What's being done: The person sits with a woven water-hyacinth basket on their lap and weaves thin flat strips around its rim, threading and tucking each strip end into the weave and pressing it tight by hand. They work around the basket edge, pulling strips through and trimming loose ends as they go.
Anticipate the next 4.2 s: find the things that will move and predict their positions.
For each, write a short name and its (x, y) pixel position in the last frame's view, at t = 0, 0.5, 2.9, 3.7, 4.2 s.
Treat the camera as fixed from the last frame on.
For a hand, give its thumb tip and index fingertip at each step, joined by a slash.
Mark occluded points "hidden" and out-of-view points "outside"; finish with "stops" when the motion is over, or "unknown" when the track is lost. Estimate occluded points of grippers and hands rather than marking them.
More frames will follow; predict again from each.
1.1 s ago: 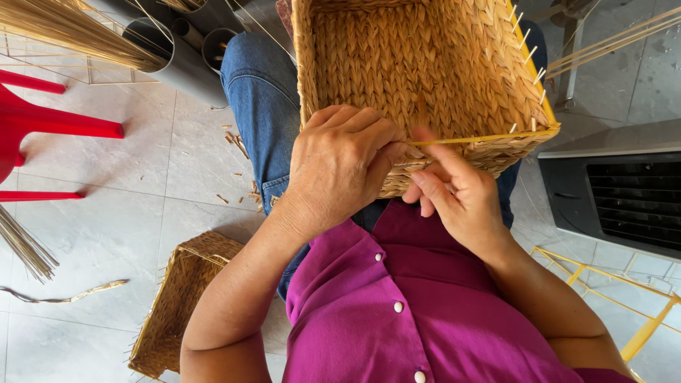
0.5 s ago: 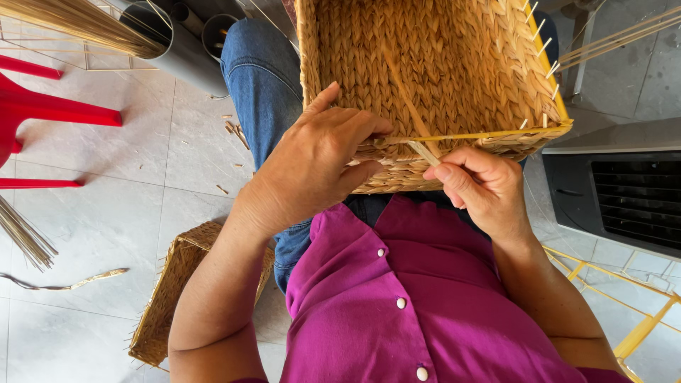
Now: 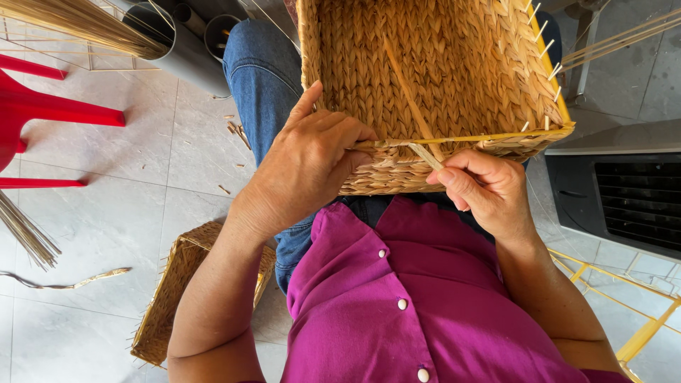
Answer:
woven basket with yellow rim: (428, 83) (430, 82) (424, 72) (415, 76) (416, 76)
large metal scissors: hidden hidden hidden (505, 140) (492, 146)
left hand: (369, 159)/(369, 139) (378, 157)/(385, 151) (360, 168)/(377, 104) (363, 159)/(379, 111) (346, 157)/(380, 110)
right hand: (444, 170)/(437, 181) (442, 170)/(433, 178) outside (529, 154)/(501, 127) (517, 147)/(491, 134)

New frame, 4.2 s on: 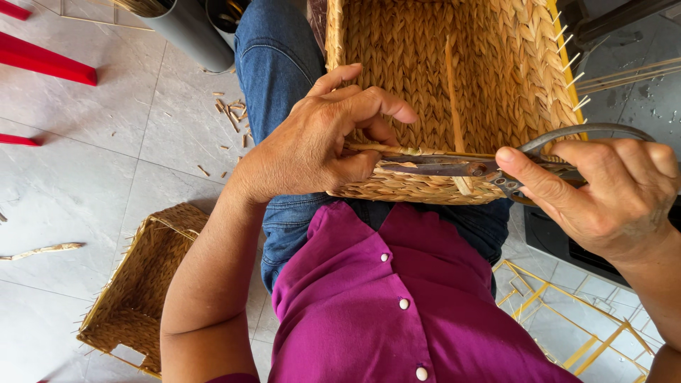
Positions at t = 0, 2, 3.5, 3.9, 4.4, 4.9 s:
woven basket with yellow rim: (449, 87) (453, 72) (455, 82) (451, 84) (463, 84) (457, 85)
flat water-hyacinth weaving strip: (458, 133) (458, 126) (495, 83) (435, 164) (512, 178) (529, 168)
left hand: (362, 158)/(408, 116) (406, 179)/(420, 157) (427, 158)/(447, 139) (430, 164)/(433, 150) (430, 164)/(437, 149) (442, 161)/(442, 150)

